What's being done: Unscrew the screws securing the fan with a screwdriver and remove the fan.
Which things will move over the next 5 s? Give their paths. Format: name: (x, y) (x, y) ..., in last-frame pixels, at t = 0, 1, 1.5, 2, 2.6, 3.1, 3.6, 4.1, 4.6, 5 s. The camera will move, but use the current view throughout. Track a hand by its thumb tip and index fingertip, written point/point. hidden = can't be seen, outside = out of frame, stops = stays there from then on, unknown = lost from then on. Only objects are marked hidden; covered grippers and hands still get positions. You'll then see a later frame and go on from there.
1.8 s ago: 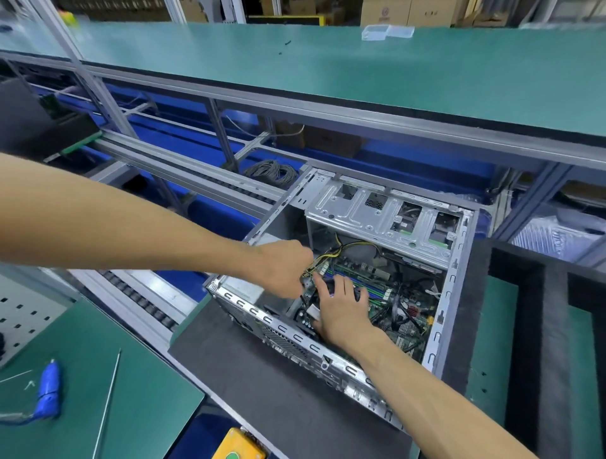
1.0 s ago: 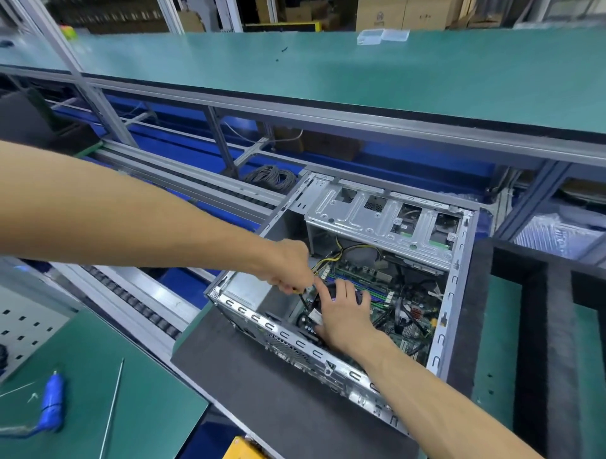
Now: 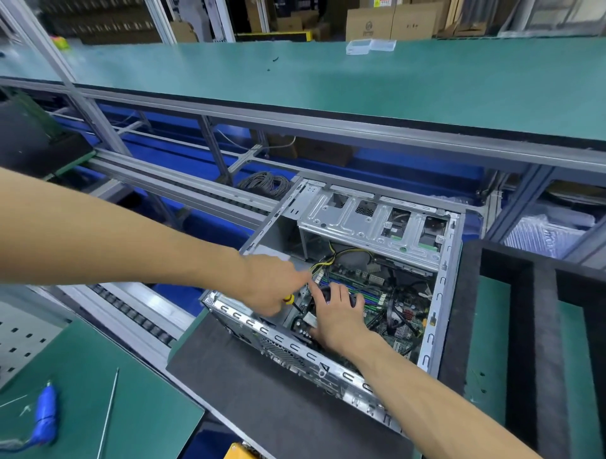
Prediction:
left hand: (276, 297)/(291, 288) (288, 287)/(304, 280) (281, 284)/(294, 284) (282, 291)/(282, 291) (287, 285)/(286, 290) (290, 278)/(299, 281) unknown

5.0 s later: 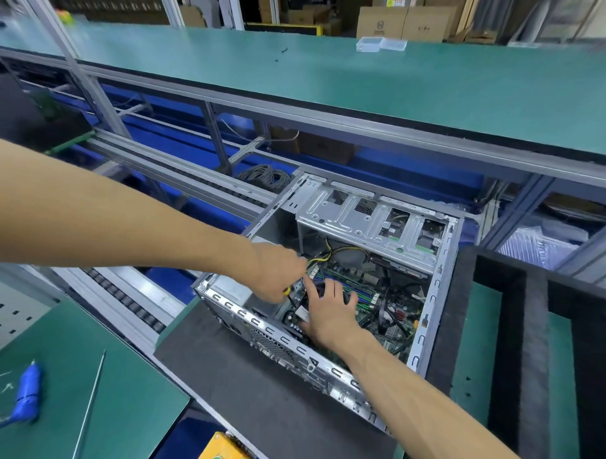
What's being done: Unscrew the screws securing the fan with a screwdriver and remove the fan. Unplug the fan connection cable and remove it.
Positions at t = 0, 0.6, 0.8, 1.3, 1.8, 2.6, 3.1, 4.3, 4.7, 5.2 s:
yellow-handled screwdriver: (287, 292) (274, 284) (270, 258) (278, 245) (272, 243) (425, 233) (554, 361) (469, 262) (368, 261) (399, 246)
black CPU fan with heatsink: (319, 298) (315, 299) (315, 292) (314, 309) (311, 321) (510, 284) outside outside stops
left hand: (279, 289)/(278, 281) (272, 276)/(262, 289) (269, 249)/(254, 263) (282, 248)/(265, 260) (275, 250)/(268, 264) (427, 243)/(437, 256) (562, 381)/(563, 389) (480, 296)/(500, 302) (326, 329)/(317, 317) (329, 321)/(337, 315)
right hand: (297, 320)/(308, 272) (295, 317)/(321, 272) (296, 308)/(319, 267) (296, 299)/(322, 281) (312, 304)/(332, 302) (555, 256)/(544, 263) outside (473, 269)/(450, 284) (368, 257)/(369, 288) (400, 246)/(392, 282)

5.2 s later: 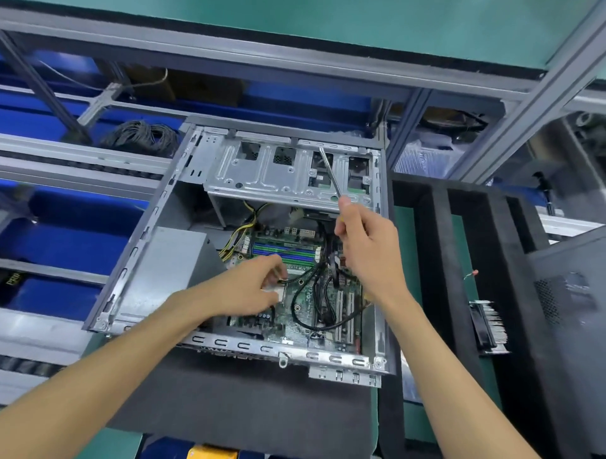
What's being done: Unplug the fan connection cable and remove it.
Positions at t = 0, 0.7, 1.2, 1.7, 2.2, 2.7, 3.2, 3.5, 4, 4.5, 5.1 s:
yellow-handled screwdriver: (341, 197) (351, 195) (376, 198) (379, 200) (370, 203) (346, 202) (340, 198) (401, 154) (431, 153) (583, 139) outside
black multi-wire power cable: (324, 292) (324, 292) (324, 292) (320, 252) (310, 280) (252, 209) (261, 211) (294, 164) (391, 193) (548, 54) outside
black cable with orange connector: (294, 308) (302, 282) (291, 318) (291, 318) (291, 318) (225, 260) (272, 315) (263, 293) stops
left hand: (281, 294)/(287, 285) (292, 313)/(274, 300) (330, 293)/(332, 241) (313, 245)/(315, 245) (305, 291)/(298, 293) (251, 198)/(237, 216) (248, 168)/(241, 201) (244, 150)/(251, 180) (353, 203)/(333, 112) (384, 129)/(391, 157) (549, 170)/(561, 178)
right hand: (343, 197)/(341, 238) (355, 193)/(351, 234) (378, 186)/(359, 221) (383, 184)/(364, 220) (373, 190)/(358, 226) (310, 223)/(324, 224) (304, 216)/(329, 230) (354, 162)/(375, 183) (393, 153)/(387, 184) (535, 127)/(531, 177) outside

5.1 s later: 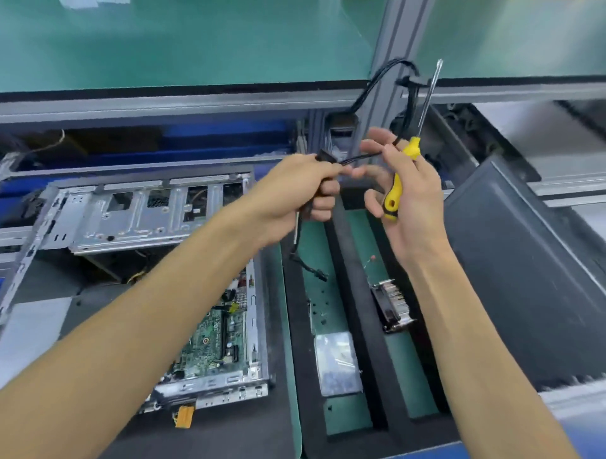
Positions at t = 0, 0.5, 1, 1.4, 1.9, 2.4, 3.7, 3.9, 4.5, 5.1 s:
yellow-handled screwdriver: (413, 147) (454, 208) (437, 231) (426, 224) (308, 188) (240, 221) (243, 221) (241, 221) stops
black multi-wire power cable: (365, 109) (370, 149) (380, 233) (384, 245) (366, 241) stops
black data cable with white label: hidden hidden hidden hidden hidden hidden (206, 275) (196, 263) (222, 263) (221, 263)
left hand: (340, 169)/(351, 172) (376, 184)/(382, 188) (377, 251)/(372, 250) (374, 232)/(356, 227) (242, 207)/(261, 213) (222, 326)/(220, 272) (199, 264)/(208, 276) (213, 279)/(219, 274) (235, 279)/(230, 273) (231, 275)/(220, 277)
right hand: (386, 146)/(371, 138) (432, 211)/(423, 207) (422, 235)/(413, 231) (411, 228)/(403, 221) (291, 187)/(274, 191) (222, 217)/(211, 239) (227, 222)/(215, 244) stops

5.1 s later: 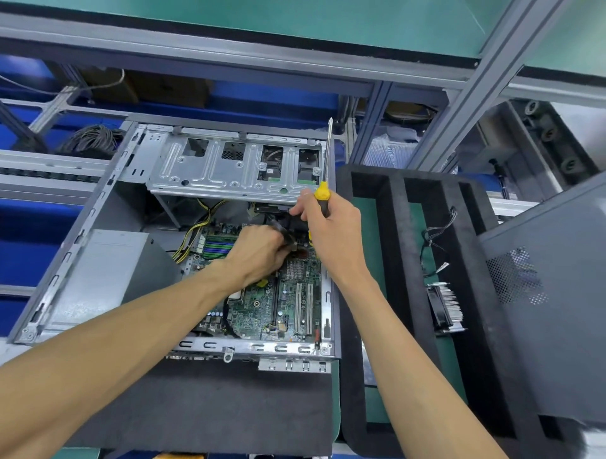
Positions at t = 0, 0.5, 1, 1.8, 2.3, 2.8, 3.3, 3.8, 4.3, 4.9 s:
black data cable with white label: (283, 230) (278, 226) (280, 233) (279, 236) (277, 228) (282, 231) (278, 236) (281, 231) (286, 228) (299, 228)
left hand: (292, 243)/(279, 243) (290, 242)/(280, 244) (292, 248)/(284, 247) (288, 249)/(278, 249) (290, 245)/(278, 249) (291, 248)/(277, 248) (289, 250)/(290, 247) (292, 248)/(293, 242) (297, 245)/(294, 240) (297, 245)/(303, 236)

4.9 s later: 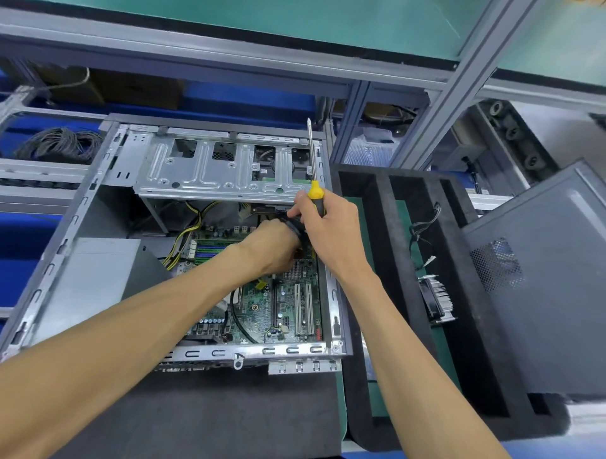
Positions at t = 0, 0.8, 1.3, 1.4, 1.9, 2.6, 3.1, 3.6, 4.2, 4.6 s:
yellow-handled screwdriver: (315, 190) (316, 190) (318, 190) (317, 190) (316, 190) (306, 195) (313, 189) (321, 174) (496, 164) (469, 230)
black data cable with white label: (294, 228) (282, 226) (276, 218) (275, 219) (275, 223) (292, 229) (280, 223) (256, 174) (440, 167) (447, 238)
left hand: (293, 245)/(298, 236) (294, 245)/(282, 243) (296, 243)/(277, 247) (295, 243)/(276, 247) (292, 246)/(282, 256) (303, 241)/(287, 266) (307, 240)/(287, 276) (230, 151)/(221, 198) (433, 137)/(441, 144) (419, 219)/(423, 229)
right hand: (302, 192)/(294, 213) (303, 192)/(294, 214) (303, 192)/(295, 213) (304, 192)/(297, 214) (303, 192)/(297, 215) (295, 199)/(310, 218) (296, 192)/(292, 215) (297, 176)/(280, 173) (461, 165)/(459, 172) (453, 227)/(447, 234)

